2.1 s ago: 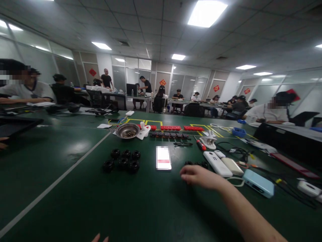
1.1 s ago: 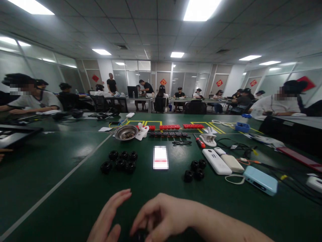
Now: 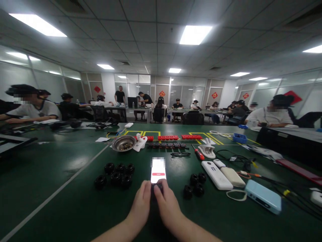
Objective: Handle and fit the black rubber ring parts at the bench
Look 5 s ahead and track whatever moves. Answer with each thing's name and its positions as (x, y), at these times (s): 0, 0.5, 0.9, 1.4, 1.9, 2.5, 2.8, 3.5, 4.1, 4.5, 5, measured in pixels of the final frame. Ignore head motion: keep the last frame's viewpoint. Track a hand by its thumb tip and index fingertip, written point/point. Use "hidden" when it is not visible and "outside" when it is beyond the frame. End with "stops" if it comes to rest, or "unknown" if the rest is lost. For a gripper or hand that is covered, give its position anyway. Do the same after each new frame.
black rubber ring: (154, 189) (151, 196) (156, 204) (155, 193) (158, 201) (156, 201) (151, 200) (151, 199) (152, 197) stops
black rubber ring: (159, 187) (155, 194) (159, 205) (159, 192) (163, 199) (161, 199) (159, 200) (158, 200) (158, 196) stops
left hand: (152, 184)/(155, 192) (150, 185)/(153, 194) (156, 196)/(156, 198) (152, 188)/(154, 192) (156, 192)/(159, 200) (154, 189)/(161, 201) (160, 197)/(159, 199) (159, 196)/(159, 192) (156, 190)/(158, 192) (158, 193)/(157, 191) (157, 191)/(156, 191)
right hand: (155, 187)/(153, 189) (152, 202)/(152, 190) (159, 190)/(155, 206) (158, 199)/(156, 191) (158, 203)/(159, 198) (160, 206)/(156, 193) (160, 200)/(161, 189) (161, 196)/(163, 208) (160, 202)/(160, 199) (164, 190)/(163, 189) (171, 195)/(164, 179)

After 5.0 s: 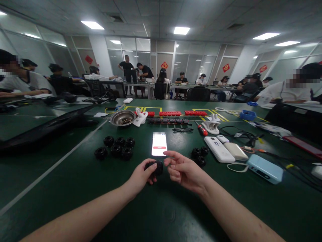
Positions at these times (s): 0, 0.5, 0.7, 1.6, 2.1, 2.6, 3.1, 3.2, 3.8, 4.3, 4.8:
black rubber ring: (151, 167) (152, 171) (147, 165) (150, 168) (150, 169) (152, 173) stops
left hand: (157, 163)/(157, 163) (156, 164)/(159, 166) (152, 159)/(154, 160) (157, 164)/(156, 162) (155, 162)/(157, 162) (154, 162)/(158, 163) (154, 163)/(159, 167) (155, 165)/(158, 165) (155, 167)/(156, 162) (156, 166)/(158, 164) (155, 164)/(160, 168)
right hand: (173, 168)/(165, 153) (159, 176)/(159, 168) (162, 172)/(162, 153) (161, 170)/(161, 157) (160, 174)/(159, 155) (161, 179)/(159, 153) (158, 181)/(156, 158) (158, 181)/(157, 156) (159, 176)/(160, 155) (160, 179)/(157, 156) (161, 179)/(156, 158)

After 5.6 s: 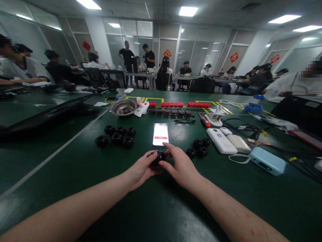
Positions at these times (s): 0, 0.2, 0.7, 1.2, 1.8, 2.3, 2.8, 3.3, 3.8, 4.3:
right hand: (162, 163)/(162, 144) (162, 167)/(157, 147) (161, 169)/(156, 148) (160, 167)/(157, 155) (163, 167)/(159, 155) (160, 168)/(158, 155) (160, 168)/(158, 156) (161, 167)/(161, 157) stops

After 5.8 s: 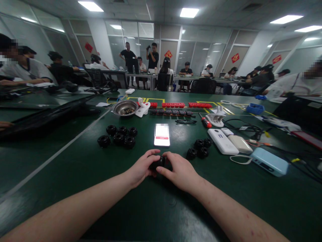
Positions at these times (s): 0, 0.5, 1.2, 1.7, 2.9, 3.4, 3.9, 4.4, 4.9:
black rubber ring: (155, 163) (155, 163) (154, 161) (155, 162) hidden hidden (156, 155) (154, 159) (161, 160)
right hand: (159, 168)/(162, 159) (158, 168)/(162, 160) (160, 163)/(164, 164) (161, 160)/(162, 158) unknown

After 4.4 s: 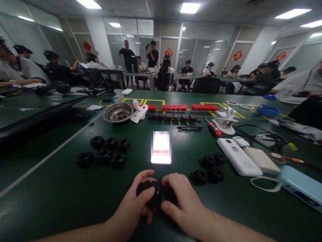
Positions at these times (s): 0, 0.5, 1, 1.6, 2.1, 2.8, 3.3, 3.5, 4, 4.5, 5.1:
black rubber ring: (148, 193) (158, 199) (156, 193) (156, 197) (156, 199) (157, 197) (157, 198) (156, 198) (157, 201) (156, 203) (158, 206)
black rubber ring: (169, 195) (173, 201) (173, 201) (175, 203) (174, 200) (176, 202) (175, 202) (177, 201) (178, 205) (177, 208) (177, 210)
left hand: (154, 184)/(151, 173) (158, 183)/(160, 179) (164, 190)/(160, 178) (165, 191)/(161, 182) (165, 197)/(160, 179) (163, 188)/(161, 179) (164, 191)/(161, 179) (163, 194)/(160, 180) (165, 198)/(162, 183) (164, 194)/(163, 181) (164, 192)/(163, 184)
right hand: (157, 207)/(163, 193) (164, 207)/(164, 184) (165, 217)/(162, 190) (167, 215)/(166, 196) (170, 209)/(169, 197) (171, 216)/(167, 193) (171, 216)/(165, 193) (169, 216)/(169, 196) (168, 220)/(171, 196) (168, 224)/(168, 196) (166, 226)/(170, 207)

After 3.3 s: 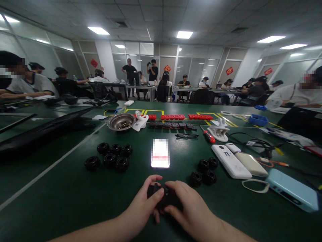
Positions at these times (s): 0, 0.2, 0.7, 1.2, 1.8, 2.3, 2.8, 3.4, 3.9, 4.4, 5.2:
black rubber ring: (172, 197) (174, 196) (174, 200) (174, 202) (174, 203) (173, 200) (173, 201) (173, 200) stops
left hand: (163, 187)/(160, 179) (162, 189)/(159, 180) (163, 193)/(161, 182) (162, 189)/(161, 181) (162, 187)/(162, 183) (163, 190)/(161, 184) (164, 189)/(163, 184) (162, 186)/(161, 181) (163, 189)/(161, 180) (163, 187)/(162, 181) (164, 198)/(162, 180)
right hand: (168, 209)/(164, 189) (167, 209)/(167, 192) (166, 213)/(169, 192) (165, 215)/(166, 192) (164, 216)/(168, 201) (167, 216)/(166, 192) (169, 213)/(163, 191) (168, 214)/(164, 191) (168, 210)/(166, 192) (168, 211)/(166, 192) (169, 201)/(166, 190)

